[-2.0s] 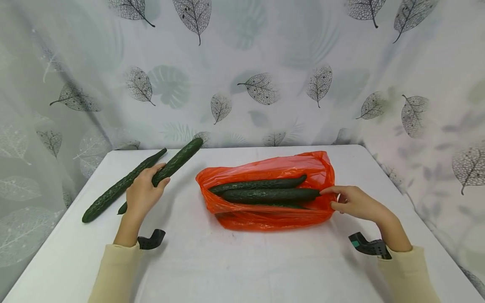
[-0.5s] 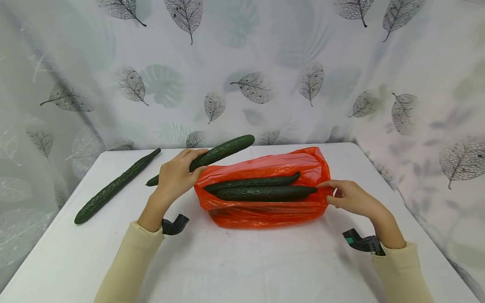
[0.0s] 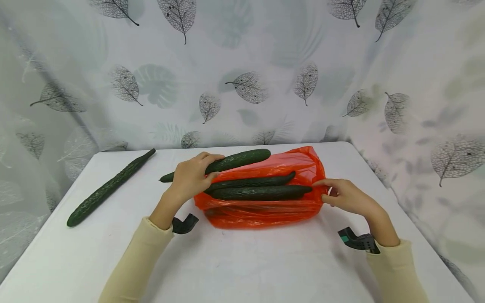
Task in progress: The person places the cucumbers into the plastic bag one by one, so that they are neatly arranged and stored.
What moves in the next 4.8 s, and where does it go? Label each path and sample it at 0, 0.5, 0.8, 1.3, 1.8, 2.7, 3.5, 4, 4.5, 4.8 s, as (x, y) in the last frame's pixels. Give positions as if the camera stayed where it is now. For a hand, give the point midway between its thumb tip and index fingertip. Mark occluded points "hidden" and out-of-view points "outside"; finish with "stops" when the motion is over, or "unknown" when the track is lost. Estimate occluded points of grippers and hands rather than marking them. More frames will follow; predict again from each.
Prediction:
thick dark green cucumber: (216, 166) (236, 173) (244, 177) (247, 179) (249, 180) stops
left hand: (224, 166) (243, 174) (249, 177) (253, 178) (253, 179) (246, 183) (235, 176) (211, 172) (179, 173) (169, 178)

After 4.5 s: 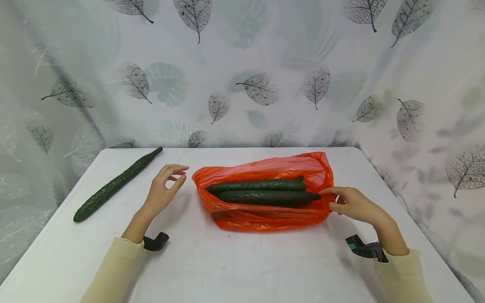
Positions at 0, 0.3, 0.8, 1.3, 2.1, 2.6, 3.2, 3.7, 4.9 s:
slender dark green cucumber: (117, 183) (117, 183) (117, 183) (117, 183) (117, 183) (117, 183) (118, 183) (119, 180) (135, 171)
left hand: (188, 173) (179, 178) (153, 177) (132, 177) (114, 176) (116, 182) (117, 186) (117, 186) (124, 179)

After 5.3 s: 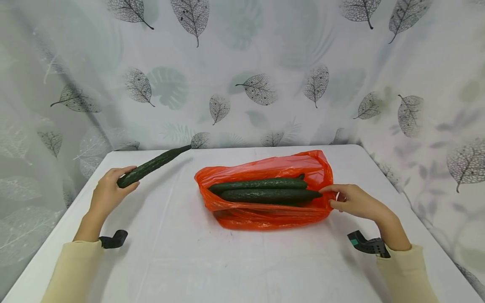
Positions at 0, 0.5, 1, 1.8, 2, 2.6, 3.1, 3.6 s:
slender dark green cucumber: (150, 167) (162, 162) (179, 161) (209, 165) (220, 166) (251, 171) (272, 178) (277, 180)
left hand: (138, 176) (148, 172) (161, 170) (191, 173) (200, 173) (231, 177) (254, 179) (257, 182)

